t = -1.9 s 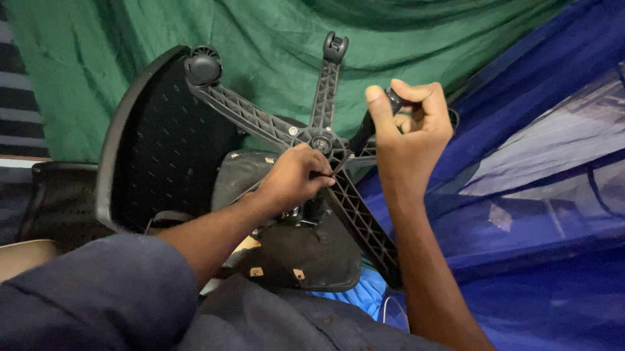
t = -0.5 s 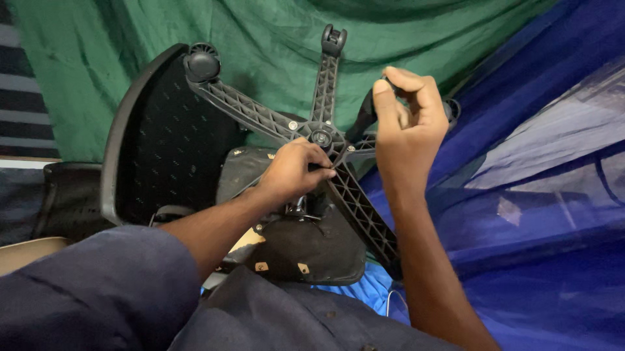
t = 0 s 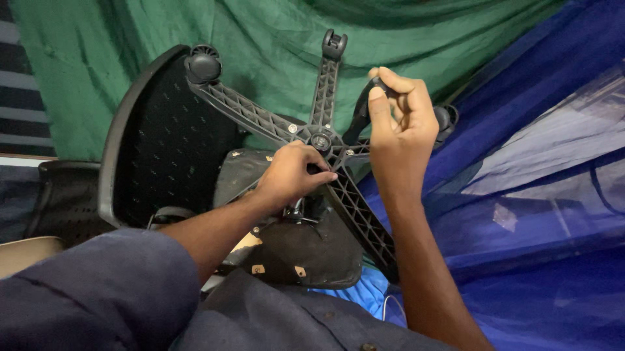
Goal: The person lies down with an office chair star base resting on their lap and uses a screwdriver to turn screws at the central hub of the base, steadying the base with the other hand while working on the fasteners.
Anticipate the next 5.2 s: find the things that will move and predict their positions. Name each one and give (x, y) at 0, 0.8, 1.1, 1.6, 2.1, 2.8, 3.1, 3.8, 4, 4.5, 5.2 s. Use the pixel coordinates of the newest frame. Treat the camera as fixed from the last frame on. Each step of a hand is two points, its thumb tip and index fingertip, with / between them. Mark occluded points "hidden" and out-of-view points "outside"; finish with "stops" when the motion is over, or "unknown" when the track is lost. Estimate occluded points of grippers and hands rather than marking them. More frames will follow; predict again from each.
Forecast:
left hand: (332, 178)/(327, 171) (331, 179)/(327, 171) (329, 176)/(326, 170) (328, 174)/(327, 167) (330, 175)/(327, 167) (329, 180)/(326, 172) (329, 180)/(327, 172) (330, 179)/(326, 173) (330, 178)/(326, 173) (337, 171)/(334, 160) (338, 165)/(336, 157)
right hand: (374, 96)/(382, 82) (386, 90)/(396, 77) (378, 94)/(396, 94) (374, 90)/(389, 86) (359, 95)/(374, 86) (371, 93)/(387, 82) (367, 89)/(381, 75) (372, 84)/(388, 77) (370, 92)/(379, 77) (380, 84)/(384, 66) (375, 89)/(373, 70)

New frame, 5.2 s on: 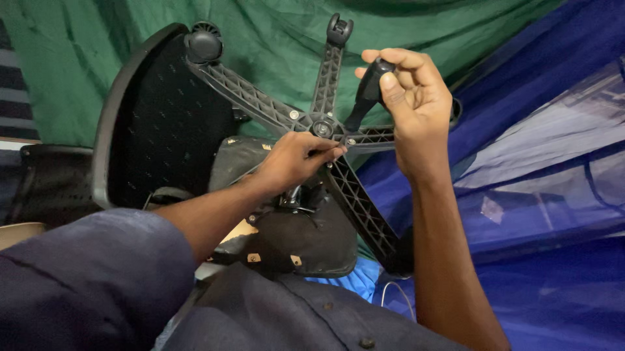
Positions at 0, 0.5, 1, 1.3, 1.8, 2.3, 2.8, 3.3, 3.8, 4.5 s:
left hand: (342, 154)/(339, 147) (340, 156)/(339, 149) (335, 167)/(337, 153) stops
right hand: (385, 75)/(384, 56) (378, 77)/(375, 55) (364, 79)/(376, 53) (367, 74)/(383, 56) (365, 82)/(373, 62) (363, 79)/(380, 64) (368, 72)/(391, 70) (365, 73)/(388, 78) (373, 75)/(391, 68) (355, 72)/(369, 62)

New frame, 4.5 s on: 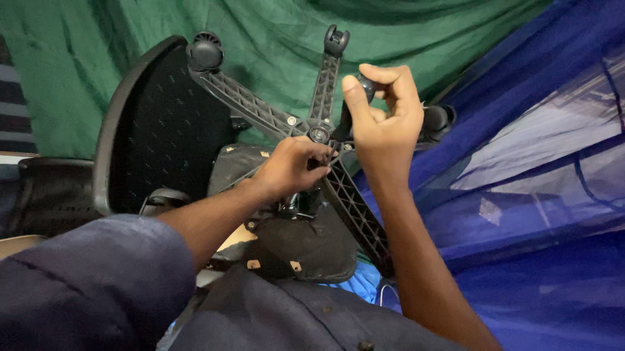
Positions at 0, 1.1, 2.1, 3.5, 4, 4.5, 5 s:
black-handled screwdriver: (347, 116) (343, 116) (360, 118) (366, 120) (363, 121) (361, 118) (361, 115)
right hand: (348, 80)/(360, 70) (347, 79)/(362, 77) (376, 82)/(392, 80) (390, 87)/(403, 74) (372, 90)/(393, 81) (377, 83)/(389, 80) (378, 85)/(390, 77)

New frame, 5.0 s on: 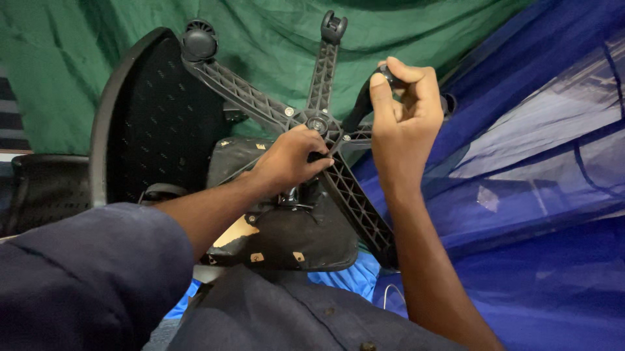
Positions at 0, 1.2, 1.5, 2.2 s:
black-handled screwdriver: (359, 109) (361, 117) (367, 120) (356, 113)
right hand: (377, 78)/(389, 70) (377, 77)/(388, 75) (384, 84)/(400, 90) (376, 89)/(383, 81)

